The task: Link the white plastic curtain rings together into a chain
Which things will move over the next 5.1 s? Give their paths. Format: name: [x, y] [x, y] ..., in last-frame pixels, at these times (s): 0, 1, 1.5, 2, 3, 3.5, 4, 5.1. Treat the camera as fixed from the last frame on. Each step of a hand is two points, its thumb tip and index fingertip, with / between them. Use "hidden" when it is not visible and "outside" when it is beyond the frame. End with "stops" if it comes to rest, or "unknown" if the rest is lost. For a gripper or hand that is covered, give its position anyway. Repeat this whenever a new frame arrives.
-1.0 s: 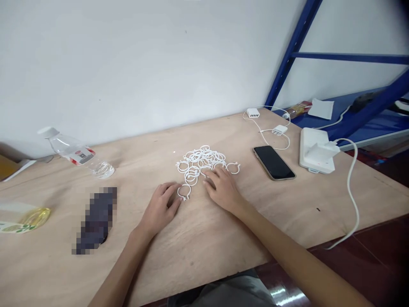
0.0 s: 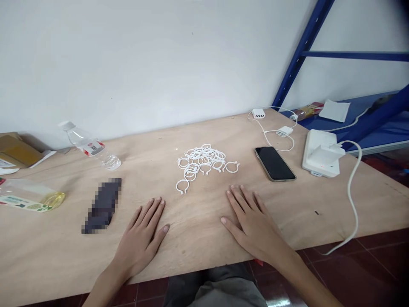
white plastic curtain ring: [182, 186] [182, 186] [169, 185] [166, 189] [171, 185] [173, 186] [173, 187] [171, 190]
left hand: [165, 226]/[165, 201] [170, 201]/[175, 186] [171, 189]/[173, 191] [173, 191]/[171, 183] [170, 184]/[176, 185] [171, 183]/[178, 187] [170, 183]/[178, 189] [170, 186]/[178, 201]
right hand: [225, 217]/[226, 192] [225, 218]/[225, 191] [190, 192]/[188, 185] [176, 188]/[175, 184] [178, 180]/[177, 187] [178, 182]/[181, 190] [177, 181]/[182, 193] [176, 179]/[180, 194]

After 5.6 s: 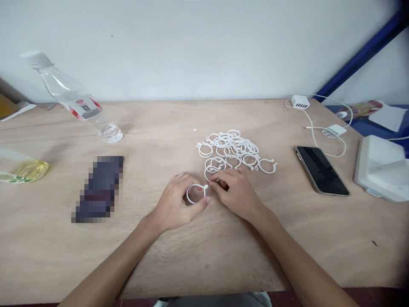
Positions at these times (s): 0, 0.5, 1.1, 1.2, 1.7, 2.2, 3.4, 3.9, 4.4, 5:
white plastic curtain ring: [212, 173] [194, 179] [196, 189] [194, 189] [192, 188] [192, 192] [194, 179] stops
white plastic curtain ring: hidden [209, 166] [209, 166] [209, 166] [209, 166] [209, 166] [204, 181] [201, 186] [200, 183] [199, 178]
left hand: [207, 197]/[201, 194] [192, 173]/[190, 190] [209, 193]/[203, 189] [203, 188]/[200, 193] [201, 186]/[195, 197] [202, 190]/[190, 200] [191, 175]/[189, 191] [196, 180]/[198, 195] [203, 186]/[205, 184] [202, 182]/[207, 187]
right hand: [212, 182]/[210, 183] [201, 192]/[196, 196] [204, 179]/[198, 182] [206, 177]/[198, 181] [204, 178]/[199, 187] [204, 179]/[204, 193] [203, 190]/[195, 192] [207, 178]/[200, 176] [207, 176]/[204, 173] [214, 168]/[204, 172]

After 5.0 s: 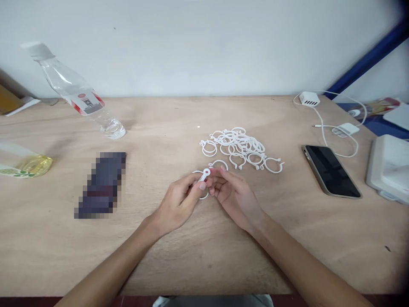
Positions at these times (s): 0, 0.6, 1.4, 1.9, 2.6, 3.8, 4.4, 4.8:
white plastic curtain ring: [203, 177] [205, 185] [196, 180] hidden hidden hidden hidden hidden
white plastic curtain ring: [219, 167] [219, 167] [220, 161] [199, 181] [197, 183] [199, 185] [198, 187] [200, 191]
left hand: [206, 180]/[211, 186] [212, 189]/[216, 184] [203, 182]/[202, 176] [209, 187]/[207, 181] [211, 189]/[203, 184] [204, 189]/[202, 184] [203, 186]/[199, 199] [205, 188]/[196, 202]
right hand: [219, 167]/[208, 170] [213, 174]/[211, 184] [224, 167]/[221, 168] [209, 181]/[204, 190] [211, 177]/[205, 175] [210, 178]/[206, 177] [210, 176]/[203, 188] [208, 181]/[215, 198]

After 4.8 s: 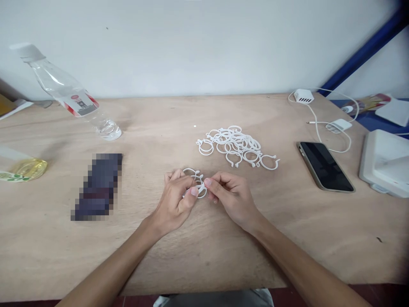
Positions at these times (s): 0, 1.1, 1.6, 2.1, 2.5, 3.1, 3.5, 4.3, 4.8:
white plastic curtain ring: [233, 158] [218, 159] [194, 181] [186, 180] [185, 183] [185, 185] [186, 188] [186, 185] [193, 192]
white plastic curtain ring: hidden hidden hidden [220, 147] [220, 147] [220, 147] [220, 147] [220, 147] [229, 158]
left hand: [201, 186]/[193, 201] [195, 180]/[190, 168] [205, 189]/[200, 181] [187, 172]/[181, 196] [193, 177]/[181, 195] [196, 177]/[198, 199] [197, 179]/[200, 200] [194, 180]/[189, 195] [200, 194]/[202, 172]
right hand: [203, 180]/[211, 196] [223, 166]/[226, 169] [206, 183]/[207, 185] [214, 164]/[206, 179] [211, 166]/[203, 181] [204, 178]/[197, 192] [203, 179]/[201, 196] [234, 162]/[238, 154] [230, 161]/[228, 163]

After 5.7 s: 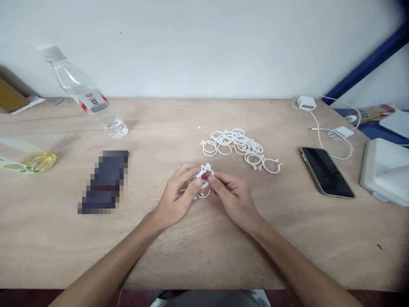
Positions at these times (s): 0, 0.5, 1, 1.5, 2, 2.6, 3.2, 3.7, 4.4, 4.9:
white plastic curtain ring: [203, 173] [201, 175] [200, 176] [203, 181] [196, 181] [192, 184] hidden hidden hidden hidden
white plastic curtain ring: hidden [210, 150] [210, 150] [210, 150] [210, 150] [212, 151] [201, 177] [202, 172] [196, 173] [196, 174]
left hand: [202, 179]/[213, 172] [207, 181]/[206, 172] [204, 181]/[209, 174] [211, 187]/[214, 179] [210, 188]/[206, 174] [206, 189]/[204, 175] [202, 186]/[201, 173] [202, 173]/[201, 167] [199, 173]/[199, 170] [200, 173]/[200, 173]
right hand: [209, 178]/[200, 185] [222, 166]/[216, 166] [218, 168]/[209, 175] [212, 171]/[209, 185] [219, 167]/[214, 175] [216, 159]/[210, 159] [205, 178]/[200, 180] [212, 167]/[205, 172] [208, 168]/[209, 183] [207, 170]/[213, 185]

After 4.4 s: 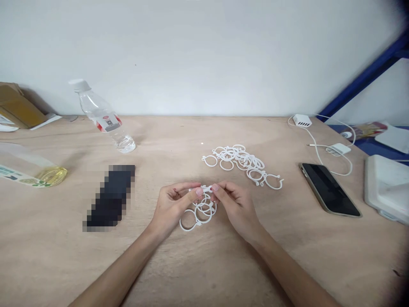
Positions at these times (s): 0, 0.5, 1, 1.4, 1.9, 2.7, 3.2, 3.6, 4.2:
white plastic curtain ring: [210, 160] [210, 160] [209, 161] [205, 179] [200, 187] [201, 194] [197, 192] hidden hidden
white plastic curtain ring: [226, 165] [226, 165] [226, 165] [226, 165] [226, 165] [226, 165] [225, 168] [217, 171] [194, 195]
left hand: [203, 189]/[202, 186] [204, 189]/[203, 188] [203, 192]/[199, 182] [203, 192]/[201, 176] [206, 191]/[205, 178] [208, 197]/[207, 185] [203, 195]/[201, 180] [202, 196]/[204, 183] [207, 198]/[199, 183]
right hand: [212, 184]/[213, 198] [211, 186]/[217, 201] [213, 166]/[210, 161] [208, 180]/[208, 187] [219, 180]/[212, 188] [209, 186]/[209, 195] [227, 175]/[224, 173] [221, 177]/[218, 179] [213, 183]/[208, 196]

